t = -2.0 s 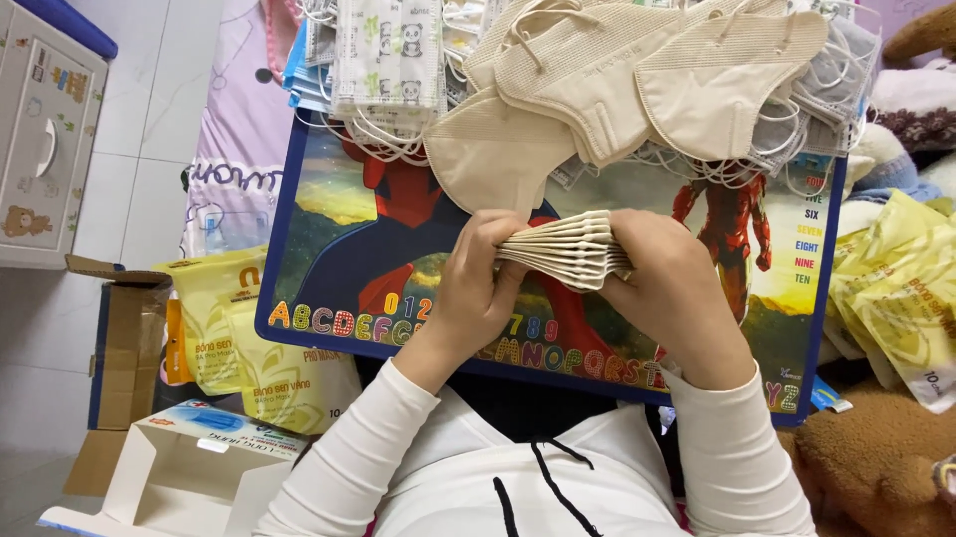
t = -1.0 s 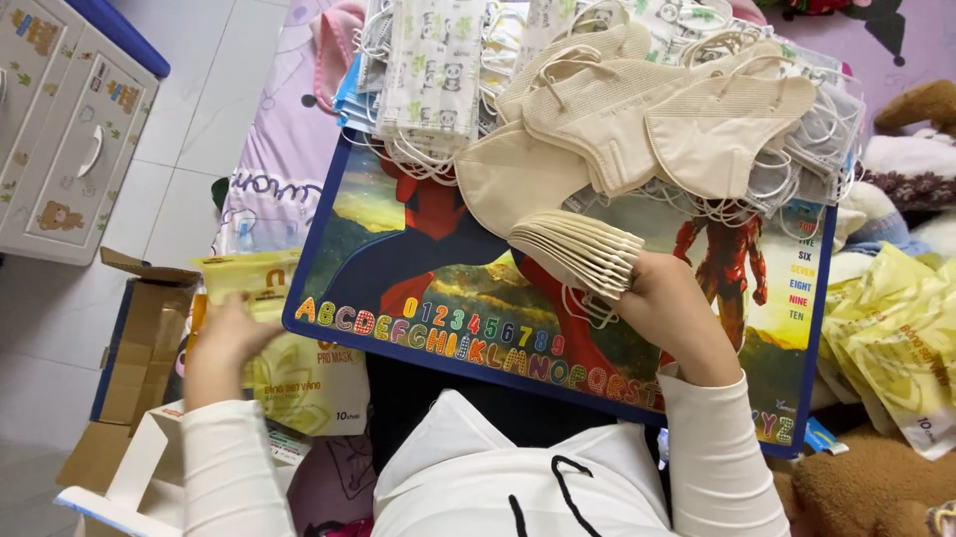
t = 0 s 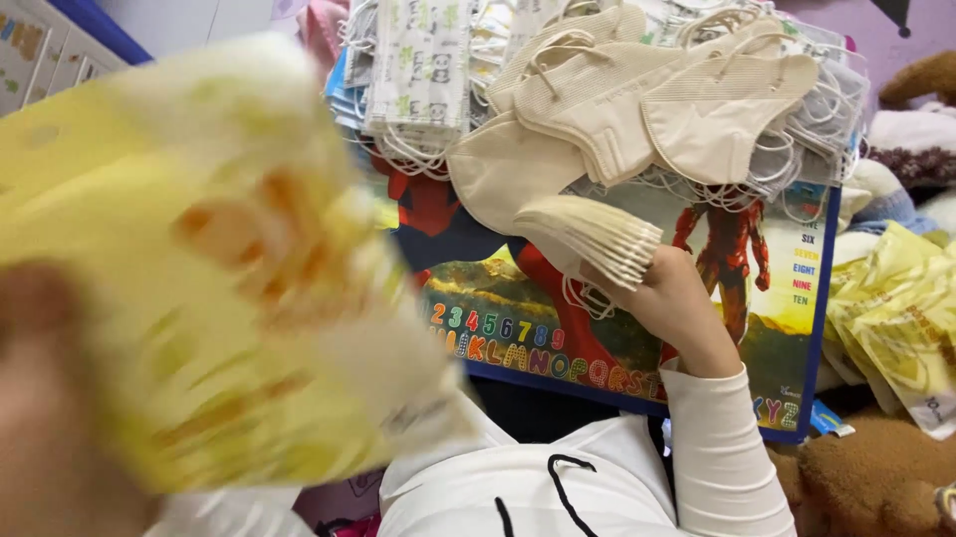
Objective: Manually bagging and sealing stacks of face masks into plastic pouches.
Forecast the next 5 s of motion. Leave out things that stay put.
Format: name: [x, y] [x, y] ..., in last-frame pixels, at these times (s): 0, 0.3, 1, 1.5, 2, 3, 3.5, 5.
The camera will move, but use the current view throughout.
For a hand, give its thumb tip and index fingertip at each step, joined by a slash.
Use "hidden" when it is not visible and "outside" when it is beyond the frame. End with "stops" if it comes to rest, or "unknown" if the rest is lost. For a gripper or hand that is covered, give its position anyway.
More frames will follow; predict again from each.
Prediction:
stack of beige folded masks: [595, 239] [717, 206] [728, 223] [726, 216] [755, 218] [730, 209] [725, 212] [636, 261]
yellow 9A Pro Mask pouch: [232, 268] [471, 175] [540, 141] [537, 172] [518, 224] [542, 203] [547, 226] [425, 154]
left hand: [89, 250]/[71, 251] [376, 192]/[371, 183] [458, 206]/[442, 188] [450, 219]/[425, 194] [456, 229]/[448, 246] [464, 243]/[430, 148] [486, 258]/[483, 250] [533, 250]/[523, 218]
right hand: [588, 267]/[589, 256] [693, 244]/[691, 202] [717, 244]/[693, 183] [705, 252]/[707, 207] [763, 249]/[698, 175] [716, 245]/[710, 203] [704, 249]/[697, 212] [623, 293]/[625, 258]

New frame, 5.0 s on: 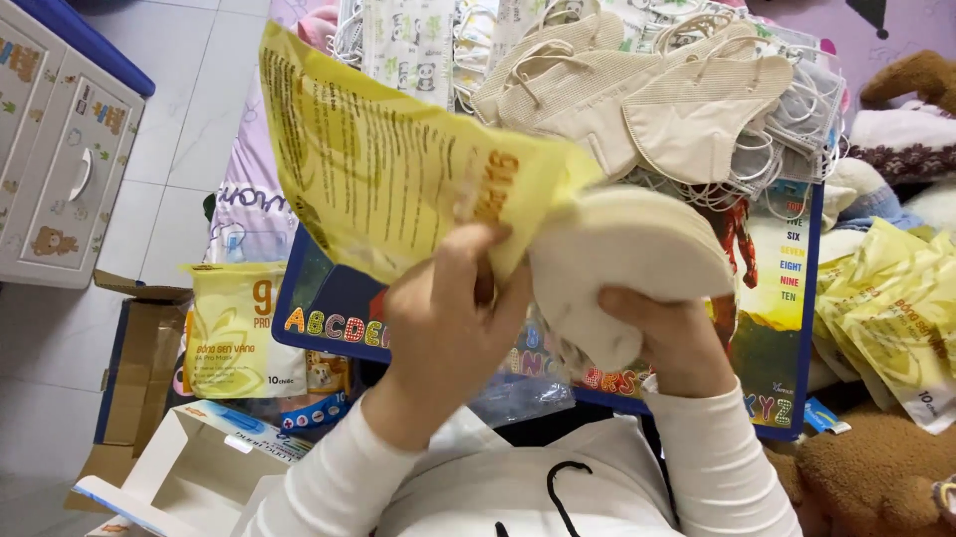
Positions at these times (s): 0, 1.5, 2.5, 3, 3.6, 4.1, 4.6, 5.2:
stack of beige folded masks: [624, 265] [552, 282] [556, 279] [566, 279] hidden hidden hidden hidden
yellow 9A Pro Mask pouch: [411, 164] [501, 131] [562, 139] [559, 152] [573, 168] [563, 169] [484, 176] [610, 175]
clear plastic bag: [515, 380] [515, 380] [515, 380] [515, 380] [515, 380] [515, 380] [515, 380] [458, 297]
left hand: [520, 257]/[507, 226] [543, 234]/[552, 228] [499, 236]/[509, 246] [528, 275]/[539, 275] [552, 290]/[547, 269] [550, 301]/[528, 248] [470, 235]/[492, 220] [522, 373]/[531, 303]
right hand: [613, 298]/[613, 263] [564, 275]/[549, 254] [595, 239]/[585, 234] [587, 259]/[583, 230] [558, 256]/[558, 221] [543, 262]/[534, 249] [565, 241]/[565, 217] [636, 228]/[640, 208]

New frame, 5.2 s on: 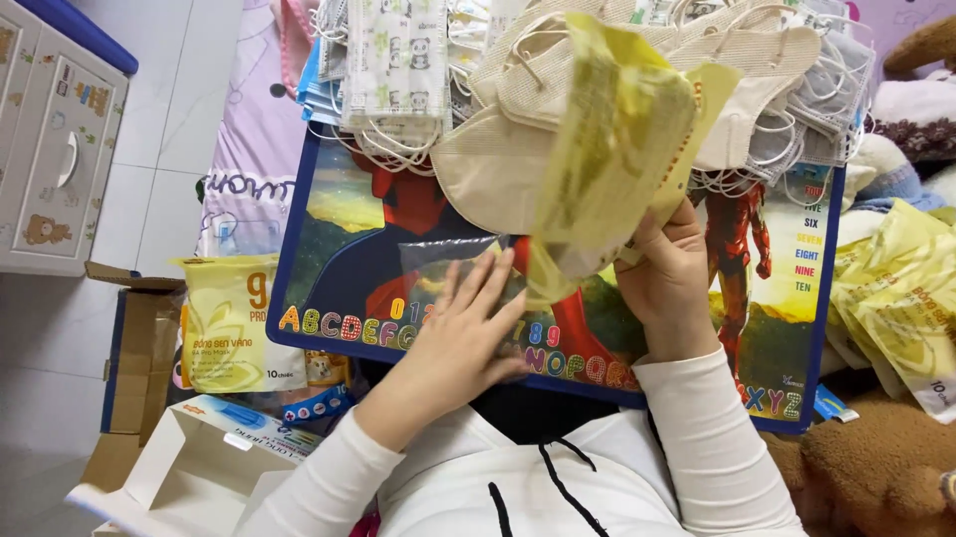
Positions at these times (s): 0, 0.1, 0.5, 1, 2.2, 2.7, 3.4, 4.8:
yellow 9A Pro Mask pouch: [620, 157] [617, 164] [518, 221] [527, 278] [544, 281] [541, 275] [542, 283] [546, 283]
clear plastic bag: [456, 291] [432, 295] [340, 397] [316, 386] stops
left hand: [524, 365]/[534, 293] [480, 378]/[509, 310] [383, 424]/[370, 394] [540, 238]/[528, 200] [531, 217]/[526, 216] stops
right hand: [646, 214]/[651, 192] [649, 214]/[653, 196] [613, 232]/[610, 212] [599, 248]/[603, 221] [596, 214]/[607, 205] [624, 203]/[630, 206] [607, 217]/[610, 209] [588, 217]/[597, 213]

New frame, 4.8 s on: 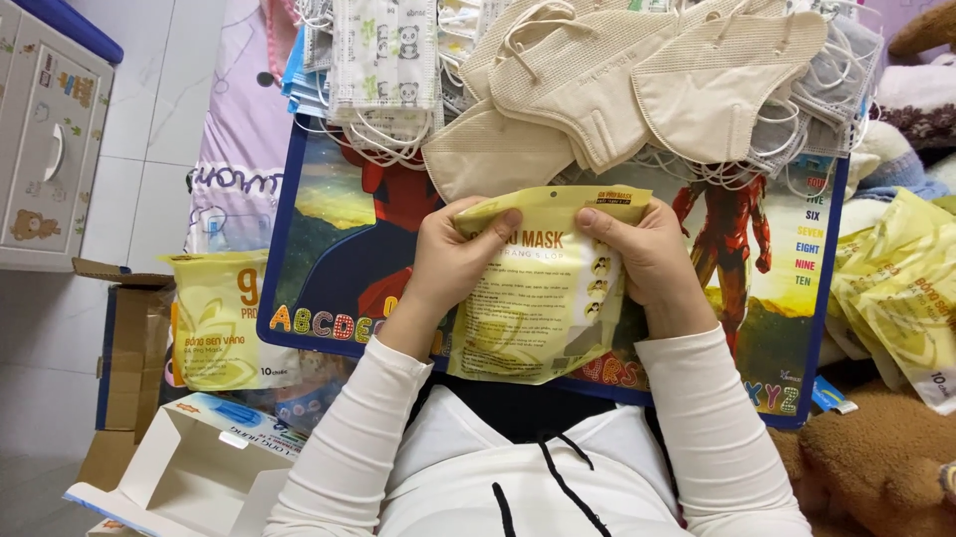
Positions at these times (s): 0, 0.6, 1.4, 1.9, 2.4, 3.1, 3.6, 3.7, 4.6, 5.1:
left hand: [523, 217]/[518, 215] [486, 203]/[497, 212] [484, 201]/[491, 209] [514, 220]/[510, 212] [519, 223]/[513, 214] [520, 224]/[510, 222] [523, 233]/[523, 225] [522, 234]/[525, 225] [516, 233]/[518, 226] [494, 209]/[496, 215]
right hand: [580, 215]/[590, 211] [592, 206]/[601, 203] [590, 207]/[598, 203] [585, 218]/[596, 214] [585, 218]/[591, 216] [586, 206]/[591, 208] [544, 224]/[557, 223] [541, 222]/[560, 225] [546, 228]/[547, 226] [561, 229]/[563, 225]

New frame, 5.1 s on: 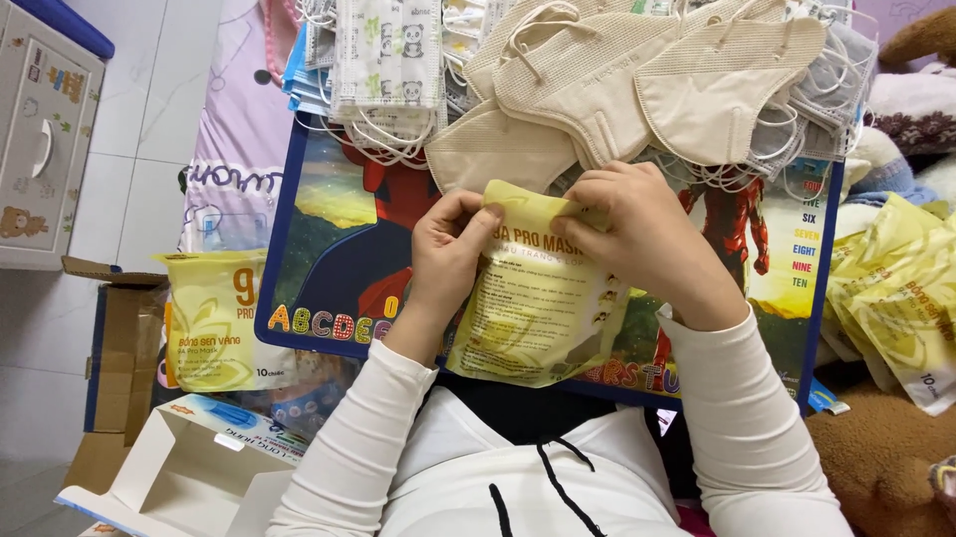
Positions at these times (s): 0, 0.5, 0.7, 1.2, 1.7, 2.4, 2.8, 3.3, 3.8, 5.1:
yellow 9A Pro Mask pouch: [538, 291] [548, 301] [547, 300] [562, 296] [581, 305] [525, 286] [537, 257] [519, 185] [592, 202] hidden
left hand: [497, 208]/[499, 214] [523, 215]/[518, 233] [514, 213]/[517, 235] [513, 217]/[511, 230] [547, 229]/[540, 245] [467, 208]/[467, 220] [431, 202]/[441, 224] [546, 286]/[507, 211] [522, 241]/[486, 184] [576, 313]/[583, 266]
right hand: [564, 229]/[566, 224] [530, 228]/[546, 221] [550, 238]/[565, 231] [652, 240]/[652, 233] [543, 237]/[565, 230] [698, 214]/[695, 209] [617, 258]/[596, 238] [551, 351]/[579, 222] [631, 302]/[637, 248] unknown

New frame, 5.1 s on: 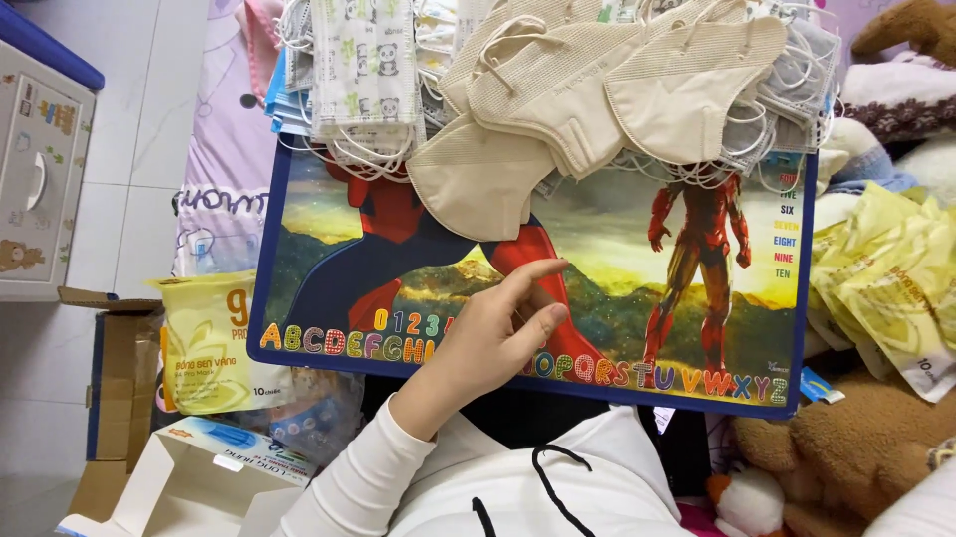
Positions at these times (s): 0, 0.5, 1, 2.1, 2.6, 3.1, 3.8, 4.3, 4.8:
single beige folded mask: [681, 90] [681, 90] [681, 90] [694, 69] [538, 240] [543, 250] stops
left hand: [560, 314]/[565, 266] [563, 321]/[571, 277] [539, 298]/[546, 259] [535, 293]/[529, 242] [512, 268]/[519, 248] stops

